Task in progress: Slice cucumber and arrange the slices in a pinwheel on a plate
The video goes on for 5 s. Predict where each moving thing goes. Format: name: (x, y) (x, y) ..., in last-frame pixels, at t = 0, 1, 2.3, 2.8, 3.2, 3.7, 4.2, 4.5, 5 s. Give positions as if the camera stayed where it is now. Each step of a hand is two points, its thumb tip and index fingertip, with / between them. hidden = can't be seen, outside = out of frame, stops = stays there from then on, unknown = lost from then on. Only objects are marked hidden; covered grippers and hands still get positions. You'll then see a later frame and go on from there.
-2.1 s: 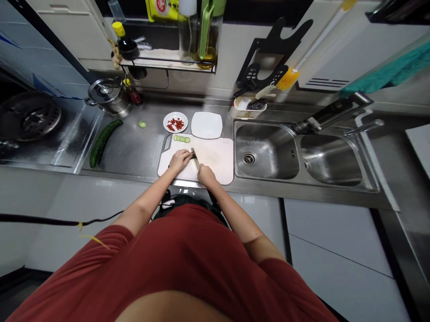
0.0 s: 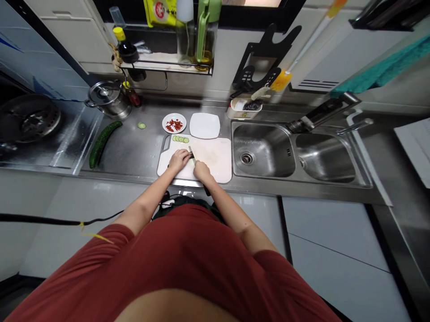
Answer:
kitchen knife with black handle: hidden (196, 162) (197, 166) (195, 161) (196, 165) (199, 169) (204, 174) (210, 169) (214, 164)
left hand: (190, 156)/(191, 155) (190, 156)/(192, 156) (190, 156)/(192, 156) (190, 156)/(192, 155) (190, 156)/(192, 156) (190, 156)/(192, 155) (189, 155)/(192, 154) (189, 155)/(191, 153) (187, 147)/(188, 145)

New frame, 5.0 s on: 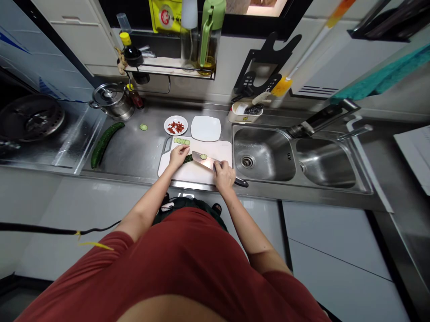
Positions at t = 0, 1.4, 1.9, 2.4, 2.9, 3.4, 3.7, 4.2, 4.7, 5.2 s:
kitchen knife with black handle: (215, 166) (222, 170) (222, 170) (221, 170) (220, 170) (223, 168) (218, 168) (211, 168) (210, 169) (206, 167)
thin cucumber slice: (204, 157) (189, 143) stops
left hand: (189, 149)/(190, 148) (187, 144)/(188, 142) (190, 144)/(190, 143) (188, 144)/(190, 144) (189, 144)/(191, 145) (184, 142)/(185, 140) (180, 148)/(181, 146) (186, 157)/(187, 156) stops
right hand: (217, 169)/(215, 162) (224, 176)/(223, 168) (223, 176)/(222, 167) (222, 175)/(221, 167) (222, 175)/(221, 167) (223, 172)/(223, 169) (220, 172)/(220, 168) (212, 171)/(211, 170) (209, 171)/(209, 174) (206, 169)/(205, 171)

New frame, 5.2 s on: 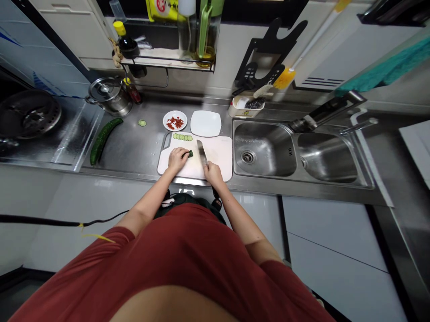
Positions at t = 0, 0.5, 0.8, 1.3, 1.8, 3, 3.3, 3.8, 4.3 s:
kitchen knife with black handle: (206, 163) (200, 161) (199, 160) (199, 161) (199, 164) (198, 162) (196, 158) (197, 162) (195, 158)
right hand: (205, 165)/(205, 167) (200, 163)/(201, 163) (199, 163)/(199, 163) (198, 163)/(198, 164) (200, 169)/(199, 166) (199, 167)/(198, 164) (197, 163)/(196, 159) (198, 167)/(198, 164) (196, 162)/(195, 159)

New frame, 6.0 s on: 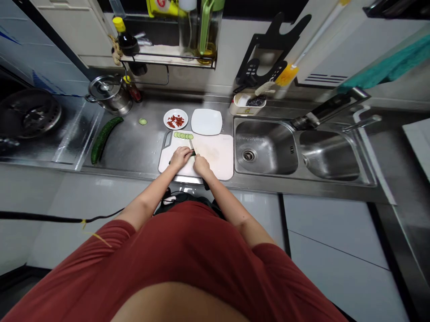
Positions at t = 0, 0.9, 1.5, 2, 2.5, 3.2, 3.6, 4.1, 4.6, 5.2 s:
kitchen knife with black handle: (196, 157) (195, 157) (197, 161) (197, 160) (197, 159) (197, 160) (199, 166) (203, 171) (212, 165) (217, 162)
left hand: (192, 153)/(193, 153) (191, 153)/(193, 153) (191, 153)/(193, 153) (191, 153)/(193, 153) (191, 153)/(193, 153) (191, 153)/(193, 153) (191, 153)/(193, 153) (191, 153)/(193, 153) (191, 153)/(193, 152) (188, 145)/(189, 143)
right hand: (197, 163)/(196, 159) (197, 162)/(196, 159) (199, 168)/(198, 165) (199, 168)/(198, 164) (198, 166)/(197, 163) (198, 168)/(198, 164) (201, 173)/(200, 169) (204, 176)/(203, 173) (214, 170)/(213, 168) (219, 165)/(217, 159)

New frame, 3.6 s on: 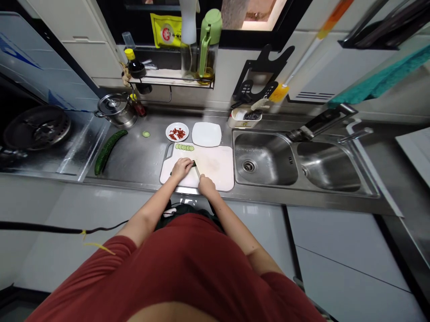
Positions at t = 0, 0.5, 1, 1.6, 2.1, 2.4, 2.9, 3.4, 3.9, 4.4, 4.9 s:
kitchen knife with black handle: (200, 177) (203, 182) (212, 176) (218, 173) (218, 175) (220, 179) (224, 179) (224, 179) (225, 180) (223, 177) (217, 171)
thin cucumber slice: hidden hidden (205, 165) (207, 167) (207, 168) (207, 167) (192, 150) stops
left hand: (192, 164)/(194, 164) (192, 164)/(194, 164) (192, 164)/(194, 163) (189, 157)/(190, 155) (207, 168)/(206, 166) (206, 166)/(206, 166) (192, 151)/(191, 150) (192, 148)/(192, 146) (193, 149)/(193, 147) (188, 147)/(189, 145) (183, 158)/(184, 157)
right hand: (201, 184)/(201, 180) (205, 187)/(204, 184) (214, 181)/(214, 179) (219, 176)/(217, 170) (218, 176)/(216, 171) (220, 179)/(219, 174) (225, 184)/(224, 177) (225, 183)/(224, 177) (225, 183)/(225, 178) (223, 179)/(223, 176) (216, 171)/(213, 174)

